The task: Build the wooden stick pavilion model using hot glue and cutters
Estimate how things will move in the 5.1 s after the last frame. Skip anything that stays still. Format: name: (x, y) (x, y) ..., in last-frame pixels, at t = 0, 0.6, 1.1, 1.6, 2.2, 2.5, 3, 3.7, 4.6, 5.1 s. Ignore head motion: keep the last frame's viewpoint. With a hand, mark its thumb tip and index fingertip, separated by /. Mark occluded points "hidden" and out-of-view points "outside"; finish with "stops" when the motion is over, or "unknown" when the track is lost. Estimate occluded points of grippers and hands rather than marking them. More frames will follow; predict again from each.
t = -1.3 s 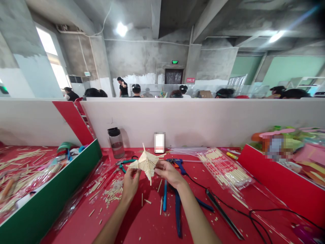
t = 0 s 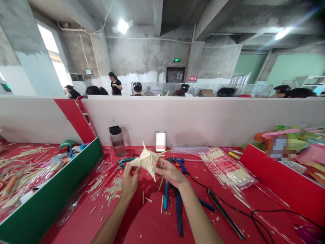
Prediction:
short wooden stick: (149, 200) (149, 200) (149, 200) (149, 200) (149, 200) (149, 200) (149, 200) (152, 188) stops
left hand: (139, 166)/(139, 167) (140, 167)/(140, 168) (141, 166)/(141, 169) (143, 168)/(143, 171) (142, 176)/(142, 175) (145, 200)/(145, 198) (146, 196)/(150, 197) (147, 189)/(149, 188) (145, 188)/(147, 187) (145, 187)/(145, 185)
right hand: (155, 170)/(152, 161) (154, 174)/(151, 163) (153, 173)/(152, 165) (153, 174)/(152, 167) (159, 170)/(159, 167) (164, 169)/(164, 167) (163, 188)/(162, 185) (155, 192)/(154, 191) (156, 185)/(154, 186) (155, 188)/(152, 186)

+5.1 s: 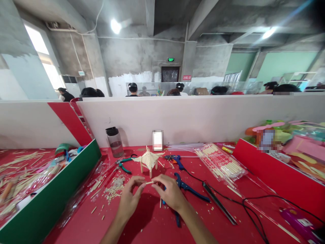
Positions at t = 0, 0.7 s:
short wooden stick: (149, 183) (150, 175)
left hand: (144, 184)/(144, 182) (146, 175)/(147, 176)

